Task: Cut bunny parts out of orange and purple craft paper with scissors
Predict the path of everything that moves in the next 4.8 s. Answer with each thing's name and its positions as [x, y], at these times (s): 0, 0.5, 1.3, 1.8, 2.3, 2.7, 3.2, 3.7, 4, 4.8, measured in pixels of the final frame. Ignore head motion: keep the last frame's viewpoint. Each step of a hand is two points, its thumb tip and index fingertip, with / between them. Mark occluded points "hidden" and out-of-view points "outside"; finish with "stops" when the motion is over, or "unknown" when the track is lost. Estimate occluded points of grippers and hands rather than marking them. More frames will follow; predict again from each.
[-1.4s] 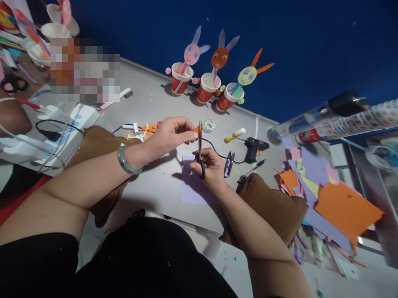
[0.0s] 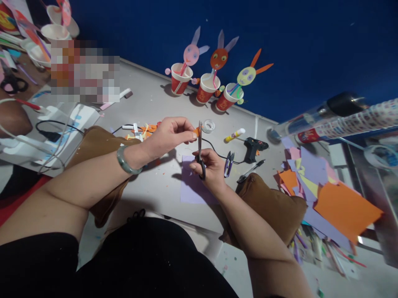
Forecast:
black-handled scissors: [200, 150] [200, 150] [200, 150] [199, 150] [199, 150] [199, 150] [199, 150] [199, 151] [199, 151] [191, 158]
small orange paper circle: [197, 132] [197, 131] [196, 131] [196, 132] [196, 132] [196, 132] [196, 131] [195, 131] [194, 130] [185, 112]
left hand: [196, 135]/[193, 137] [195, 135]/[192, 135] [197, 135]/[193, 136] [196, 137]/[193, 139] [195, 136]/[192, 138] [195, 136]/[192, 136] [195, 134]/[191, 135] [195, 133]/[190, 134] [193, 132]/[190, 132] [185, 115]/[179, 117]
right hand: [187, 164]/[194, 156] [186, 165]/[194, 156] [185, 165]/[194, 157] [185, 166]/[194, 156] [185, 165]/[194, 157] [186, 165]/[194, 157] [185, 164]/[194, 157] [185, 165]/[193, 157] [185, 165]/[193, 157] [179, 172]/[188, 162]

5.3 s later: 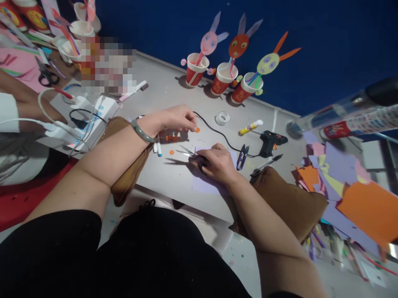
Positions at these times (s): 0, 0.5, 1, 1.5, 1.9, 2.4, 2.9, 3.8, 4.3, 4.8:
black-handled scissors: [194, 156] [226, 138] [224, 138] [224, 139] [222, 138] [223, 138] [222, 137] [223, 137] [224, 137] [228, 137]
small orange paper circle: [197, 129] [183, 150] [181, 150] [181, 151] [179, 150] [178, 151] [178, 151] [195, 146] [205, 143] [208, 143]
left hand: [197, 131]/[194, 130] [180, 149]/[178, 148] [178, 148]/[175, 150] [177, 149]/[176, 149] [177, 150]/[173, 149] [173, 142]/[175, 142] [175, 146]/[177, 147] [185, 148]/[186, 150] [202, 141]/[204, 140] [206, 135]/[211, 134]
right hand: [194, 160]/[197, 156] [209, 145]/[217, 140] [209, 144]/[217, 139] [208, 145]/[216, 140] [206, 145]/[215, 140] [206, 145]/[215, 139] [206, 145]/[214, 140] [204, 146]/[215, 141] [203, 147]/[216, 137] [206, 144]/[221, 137]

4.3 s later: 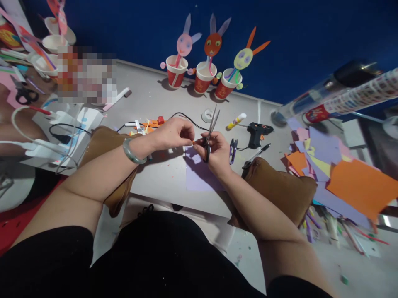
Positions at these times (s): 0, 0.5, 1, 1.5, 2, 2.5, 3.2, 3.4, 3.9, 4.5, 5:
black-handled scissors: [210, 135] [213, 135] [213, 133] [199, 143] [197, 143] [197, 143] [205, 137] [203, 138] [207, 136] stops
small orange paper circle: [193, 143] [195, 143] [197, 141] [194, 134] [191, 132] [190, 131] [181, 142] [179, 145] [173, 151] stops
small orange paper circle: [162, 156] [162, 156] [162, 156] [162, 156] [162, 156] [162, 156] [162, 156] [162, 156] [162, 156] [162, 156] [192, 143]
left hand: [189, 142]/[191, 140] [193, 135]/[196, 134] [196, 142]/[196, 143] [191, 133]/[191, 135] [189, 133]/[189, 135] [188, 133]/[189, 135] [177, 151]/[176, 153] [172, 151]/[173, 153] [169, 147]/[171, 145] [159, 152]/[160, 153] [188, 145]/[188, 145]
right hand: [190, 148]/[203, 137] [193, 145]/[207, 136] [194, 144]/[206, 136] [189, 158]/[195, 147] [188, 159]/[193, 148] [187, 159]/[193, 148] [191, 151]/[200, 143] [190, 153]/[199, 143] [192, 147]/[202, 141] [199, 139]/[206, 137] [191, 149]/[203, 137]

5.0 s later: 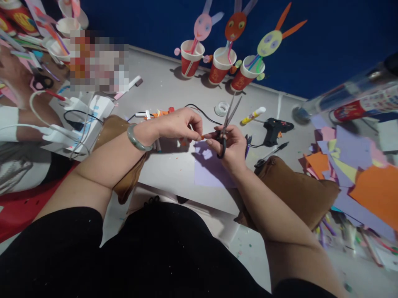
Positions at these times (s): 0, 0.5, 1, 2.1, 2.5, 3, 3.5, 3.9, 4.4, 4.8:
black-handled scissors: [225, 128] [226, 129] [230, 127] [225, 127] [223, 128] [226, 128] [236, 126] [227, 129] [215, 134] [214, 135]
small orange paper circle: [204, 137] [207, 138] [211, 135] [183, 136] [200, 139] [206, 138] [215, 134] [212, 123] stops
left hand: [199, 138]/[199, 138] [203, 139]/[203, 138] [210, 131]/[207, 136] [180, 139]/[178, 138] [197, 141]/[197, 141] [204, 135]/[205, 137] [215, 133]/[211, 135] [213, 124]/[211, 124] stops
right hand: [203, 143]/[217, 131] [205, 141]/[218, 130] [209, 135]/[221, 128] [205, 139]/[217, 130] [203, 139]/[216, 130] [205, 139]/[217, 130] [212, 133]/[226, 127] [208, 139]/[219, 130] [201, 149]/[208, 139] [201, 149]/[209, 141]

